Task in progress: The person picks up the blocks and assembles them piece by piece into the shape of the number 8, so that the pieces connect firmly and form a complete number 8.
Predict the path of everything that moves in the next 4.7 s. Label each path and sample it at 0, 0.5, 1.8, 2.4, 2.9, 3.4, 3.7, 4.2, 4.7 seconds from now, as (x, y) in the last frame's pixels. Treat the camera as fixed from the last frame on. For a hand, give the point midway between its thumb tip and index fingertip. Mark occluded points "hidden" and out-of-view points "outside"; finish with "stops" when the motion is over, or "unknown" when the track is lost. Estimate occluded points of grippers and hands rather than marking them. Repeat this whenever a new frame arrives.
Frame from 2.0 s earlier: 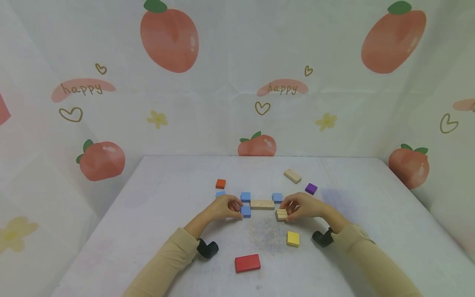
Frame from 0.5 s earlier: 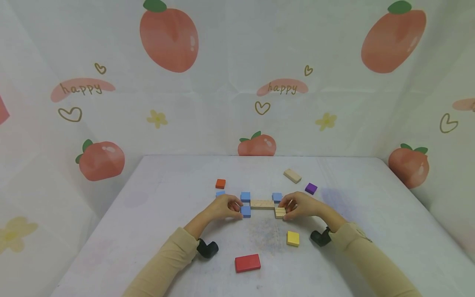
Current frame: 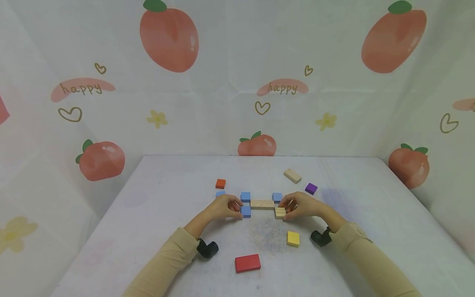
yellow square block: (293, 238) (293, 238) (293, 238) (293, 239) (292, 237) (286, 229) (283, 226) stops
right hand: (281, 215) (282, 214) (295, 237) (295, 242) (294, 241) (288, 233) (285, 230) (282, 229) (281, 228)

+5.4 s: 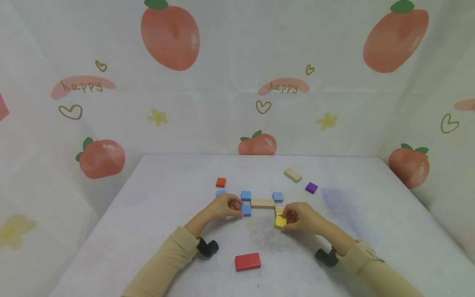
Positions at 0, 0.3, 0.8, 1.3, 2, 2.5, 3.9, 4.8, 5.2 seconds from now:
blue square block: (220, 192) (220, 192) (220, 192) (221, 193) (222, 194) (222, 194) (227, 200) (243, 219) (246, 223)
left hand: (241, 213) (240, 213) (240, 213) (233, 206) (216, 197) (216, 197) (220, 203) (236, 222) (239, 226)

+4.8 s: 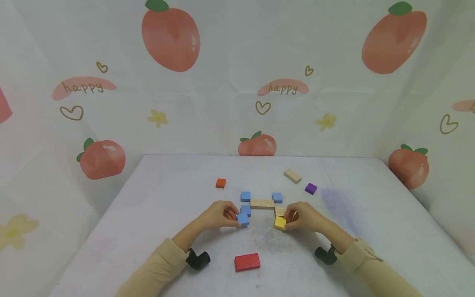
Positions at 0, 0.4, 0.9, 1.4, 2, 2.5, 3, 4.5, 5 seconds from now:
left hand: (236, 223) (239, 226) (241, 227) (242, 226) (242, 225) (242, 225) (242, 225) (242, 244) (238, 264)

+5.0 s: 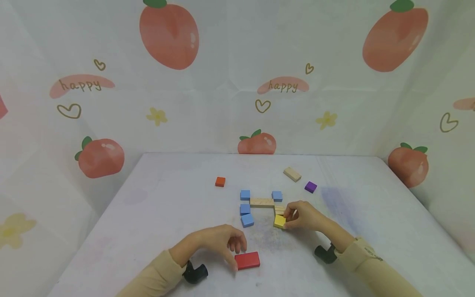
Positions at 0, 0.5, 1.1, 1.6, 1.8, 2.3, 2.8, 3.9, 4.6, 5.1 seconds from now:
red rectangular block: (247, 261) (247, 261) (248, 259) (254, 249) (256, 242) (262, 229) stops
left hand: (238, 263) (238, 266) (238, 263) (246, 252) (248, 245) (255, 233) stops

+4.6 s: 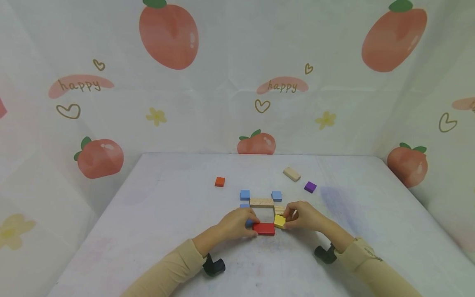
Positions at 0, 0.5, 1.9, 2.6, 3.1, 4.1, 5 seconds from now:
left hand: (257, 232) (257, 231) (243, 223) (243, 223) (241, 218) (237, 208) (238, 209)
right hand: (283, 225) (283, 225) (283, 225) (283, 225) (283, 225) (299, 201) (314, 190)

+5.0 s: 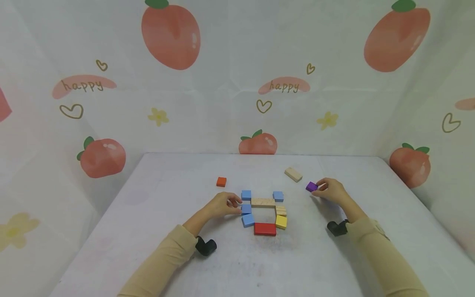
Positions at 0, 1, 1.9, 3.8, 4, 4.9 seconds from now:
purple square block: (312, 187) (311, 187) (299, 185) (276, 185) stops
right hand: (315, 191) (316, 191) (302, 187) (279, 187) stops

